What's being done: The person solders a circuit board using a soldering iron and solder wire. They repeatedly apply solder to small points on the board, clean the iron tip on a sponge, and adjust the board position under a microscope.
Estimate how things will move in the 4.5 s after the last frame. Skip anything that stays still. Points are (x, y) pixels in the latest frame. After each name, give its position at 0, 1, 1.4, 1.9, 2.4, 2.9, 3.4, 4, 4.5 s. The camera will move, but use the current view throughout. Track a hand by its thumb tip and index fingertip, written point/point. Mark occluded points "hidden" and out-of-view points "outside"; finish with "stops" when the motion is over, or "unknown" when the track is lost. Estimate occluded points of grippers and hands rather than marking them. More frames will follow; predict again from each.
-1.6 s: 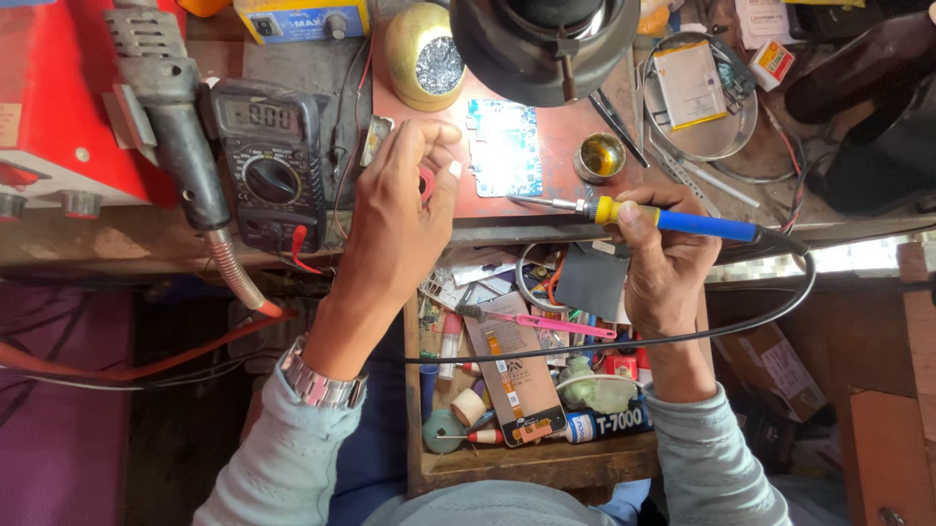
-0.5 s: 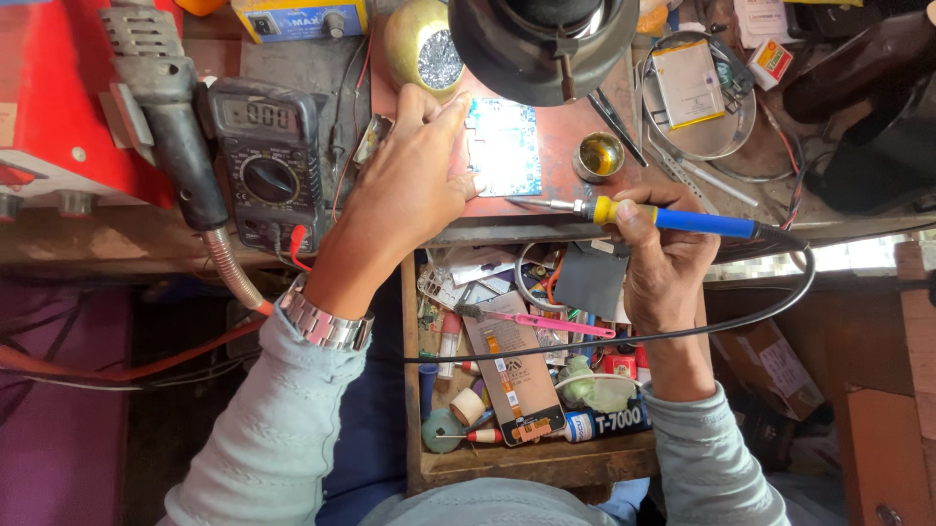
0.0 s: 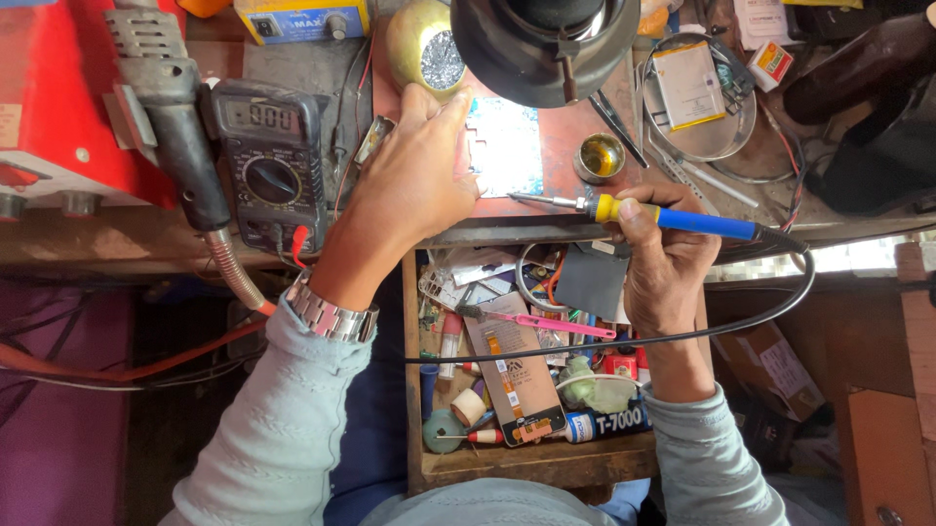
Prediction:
left hand: (463, 176)/(460, 88) (462, 160)/(464, 88) (471, 174)/(463, 88) (471, 176)/(465, 89) (471, 179)/(463, 91) (471, 177)/(463, 90) (474, 175)/(466, 88) (474, 177)/(465, 93) (482, 181)/(471, 88)

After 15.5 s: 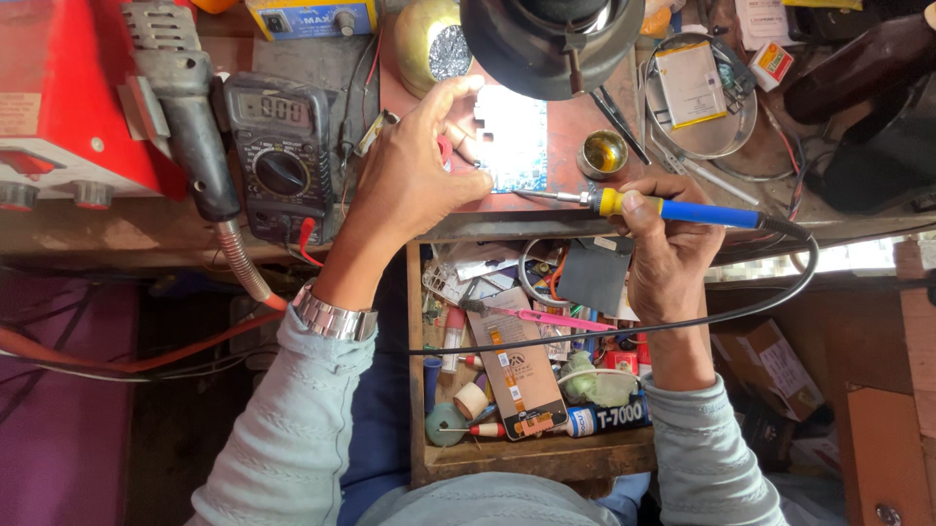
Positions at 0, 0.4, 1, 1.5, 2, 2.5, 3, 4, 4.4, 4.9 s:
small red solder wire spool: (442, 148) (442, 148) (450, 194) (464, 212) (466, 207) (468, 206) (469, 204) (433, 177) (451, 164) (458, 164)
left hand: (483, 178)/(474, 82) (485, 177)/(472, 86) (482, 182)/(471, 149) (495, 198)/(475, 174) (495, 191)/(466, 164) (496, 193)/(467, 157) (496, 187)/(470, 148) (464, 170)/(459, 134) (480, 174)/(473, 92) (482, 178)/(483, 91)
right hand: (633, 199)/(630, 192) (637, 201)/(635, 191) (652, 202)/(649, 194) (644, 201)/(644, 193) (637, 201)/(636, 194) (635, 201)/(633, 194) (635, 203)/(633, 195) (632, 201)/(631, 193) stops

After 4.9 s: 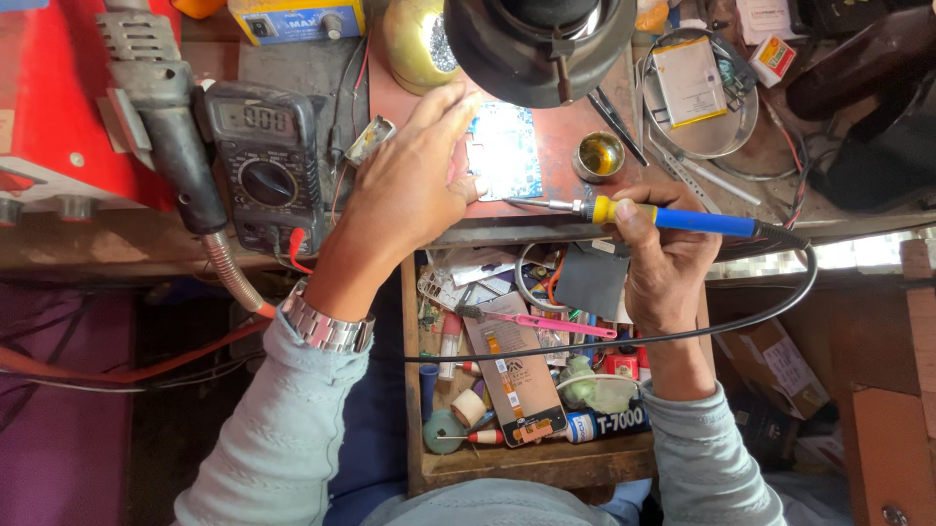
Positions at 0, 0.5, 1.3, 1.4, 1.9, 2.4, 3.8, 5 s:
blue and yellow soldering iron: (642, 215) (641, 215) (641, 213) (641, 211) (647, 213) (679, 229) (660, 233) (637, 217)
small red solder wire spool: (450, 169) (451, 168) (447, 166) (448, 166) (446, 165) (441, 164) (435, 161) (429, 163)
right hand: (624, 206)/(622, 198) (623, 205)/(620, 198) (623, 203)/(624, 196) (625, 203)/(626, 195) (635, 207)/(634, 197) (670, 225)/(690, 209) (645, 243)/(664, 217) (623, 208)/(628, 202)

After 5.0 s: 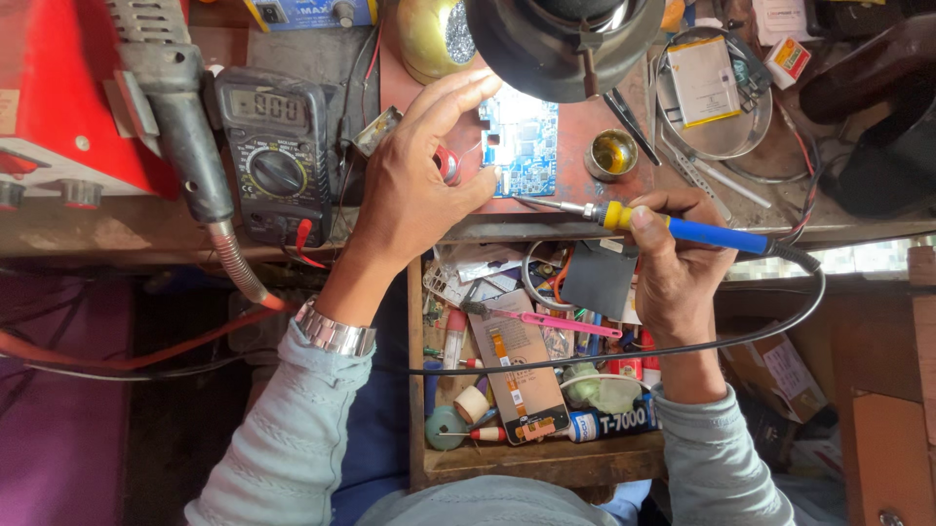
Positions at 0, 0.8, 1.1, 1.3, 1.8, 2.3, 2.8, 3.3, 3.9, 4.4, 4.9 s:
blue and yellow soldering iron: (652, 224) (653, 221) (652, 221) (652, 220) (659, 224) (657, 223) (659, 224) (658, 223) (658, 226) (660, 238) (663, 241)
blue circuit board: (521, 142) (521, 141) (521, 141) (522, 140) (521, 141) (519, 140) (518, 140) (518, 140) (521, 144) (527, 159) (532, 162)
right hand: (638, 214)/(643, 208) (640, 213)/(643, 206) (638, 211)/(641, 207) (640, 212)/(643, 205) (649, 215)/(649, 210) (645, 215)/(646, 209) (649, 215)/(649, 209) (646, 217)/(647, 210) (646, 217)/(647, 210) (653, 228)/(652, 219) (653, 235)/(651, 225)

